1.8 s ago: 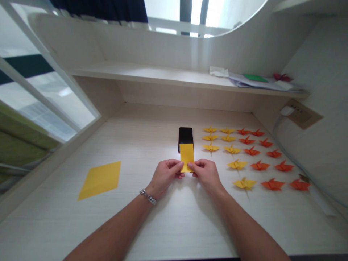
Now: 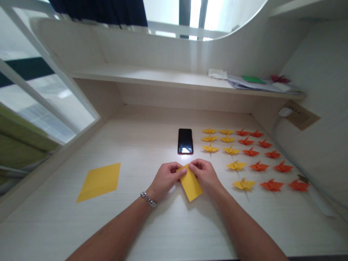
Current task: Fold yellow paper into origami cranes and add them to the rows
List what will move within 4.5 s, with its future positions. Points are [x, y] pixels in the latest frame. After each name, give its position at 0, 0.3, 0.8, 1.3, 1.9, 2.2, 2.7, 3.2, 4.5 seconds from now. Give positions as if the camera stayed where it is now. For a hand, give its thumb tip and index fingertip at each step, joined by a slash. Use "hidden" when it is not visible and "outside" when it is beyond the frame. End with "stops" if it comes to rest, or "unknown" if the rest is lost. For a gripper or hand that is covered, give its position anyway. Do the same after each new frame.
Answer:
folded yellow paper: [190, 183] [186, 176] [183, 174] [186, 169] [199, 163] [186, 173] [182, 172] [183, 178] [176, 179]
left hand: [188, 170]/[187, 172] [183, 165]/[183, 166] [179, 162]/[179, 163] [181, 163]/[181, 165] [176, 167]/[177, 169] [184, 169]/[184, 172] [183, 166]/[182, 165] [183, 167]/[182, 166] [181, 170]/[181, 167]
right hand: [189, 166]/[189, 169] [187, 170]/[188, 172] [192, 173]/[191, 174] [193, 162]/[193, 165] [202, 155]/[202, 159] [191, 159]/[191, 162] [187, 164]/[189, 165] [186, 165]/[187, 167] [185, 169]/[184, 167]

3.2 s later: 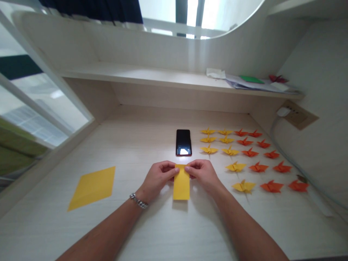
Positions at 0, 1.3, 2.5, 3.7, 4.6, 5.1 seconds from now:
folded yellow paper: [182, 182] [175, 183] [176, 186] [175, 185] stops
left hand: [181, 170]/[180, 169] [180, 173]/[180, 170] [180, 176]/[183, 176] [178, 178]/[182, 175] [181, 173]/[181, 170] [182, 173]/[182, 176]
right hand: [184, 168]/[186, 169] [184, 172]/[182, 170] [183, 172]/[181, 172] [184, 177]/[182, 175] [184, 174]/[182, 169] [184, 172]/[185, 165]

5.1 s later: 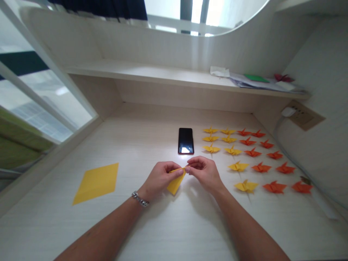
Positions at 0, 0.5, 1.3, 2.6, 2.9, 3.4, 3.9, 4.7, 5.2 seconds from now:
left hand: [184, 171]/[184, 174] [184, 171]/[184, 175] [185, 173]/[184, 176] [184, 172]/[185, 175] [179, 167]/[183, 161] [181, 168]/[181, 173] [178, 168]/[178, 173] [180, 171]/[181, 175] [176, 167]/[176, 171]
right hand: [186, 169]/[188, 163] [190, 164]/[191, 162] [186, 167]/[185, 172] [185, 169]/[184, 172] [190, 164]/[189, 167] [187, 168]/[186, 171] [189, 169]/[189, 173] [186, 174]/[183, 176] [193, 174]/[190, 177]

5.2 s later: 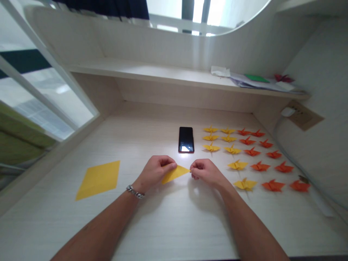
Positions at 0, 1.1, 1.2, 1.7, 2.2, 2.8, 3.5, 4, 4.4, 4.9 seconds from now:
folded yellow paper: [175, 173] [185, 168] [185, 165] [180, 163] [181, 163] [179, 174] [180, 177] [179, 175] stops
left hand: [177, 165]/[177, 169] [173, 165]/[174, 169] [176, 162]/[177, 164] [175, 157]/[177, 155] [179, 164]/[180, 162] [178, 168]/[180, 166] [180, 170]/[182, 169] [180, 166]/[181, 163] stops
right hand: [193, 172]/[191, 175] [196, 163]/[197, 167] [195, 161]/[196, 164] [191, 162]/[190, 159] [191, 159]/[188, 161] [187, 169]/[186, 165] [185, 169]/[183, 168] [184, 170]/[182, 168] stops

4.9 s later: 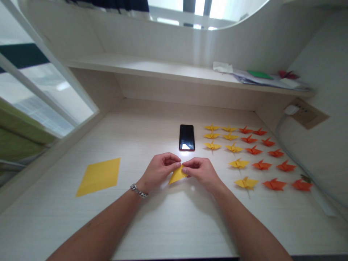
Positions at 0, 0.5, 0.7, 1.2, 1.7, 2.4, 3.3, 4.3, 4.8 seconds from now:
folded yellow paper: [178, 173] [177, 172] [177, 172] [177, 167] [176, 168] [176, 166] [175, 167] [174, 169] [175, 170]
right hand: [183, 170]/[181, 166] [182, 170]/[181, 165] [182, 171]/[182, 166] [183, 167]/[183, 164] [184, 168]/[185, 164] [184, 169]/[184, 164] [185, 164]/[186, 161] [189, 160]/[187, 159] [185, 165]/[184, 162]

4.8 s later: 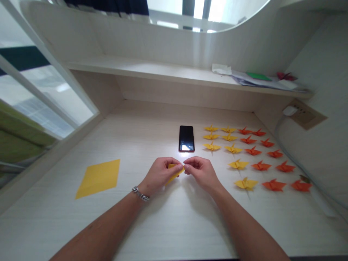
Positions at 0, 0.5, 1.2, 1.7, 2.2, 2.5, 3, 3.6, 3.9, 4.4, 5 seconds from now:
folded yellow paper: [175, 171] [177, 173] [181, 176] [172, 164] [174, 164] [177, 166] [182, 179] [181, 173] [182, 169] stops
left hand: [184, 166]/[184, 169] [182, 163]/[182, 167] [182, 167]/[182, 171] [172, 156]/[171, 160] [173, 156]/[172, 159] [177, 158]/[177, 160] [178, 171]/[183, 172] [180, 166]/[181, 164] stops
right hand: [185, 167]/[184, 164] [185, 166]/[184, 169] [185, 170]/[184, 173] [193, 171]/[190, 172] [190, 169]/[189, 172] [189, 162]/[188, 163] [189, 168]/[189, 172] [193, 162]/[191, 156] [193, 158]/[191, 159] stops

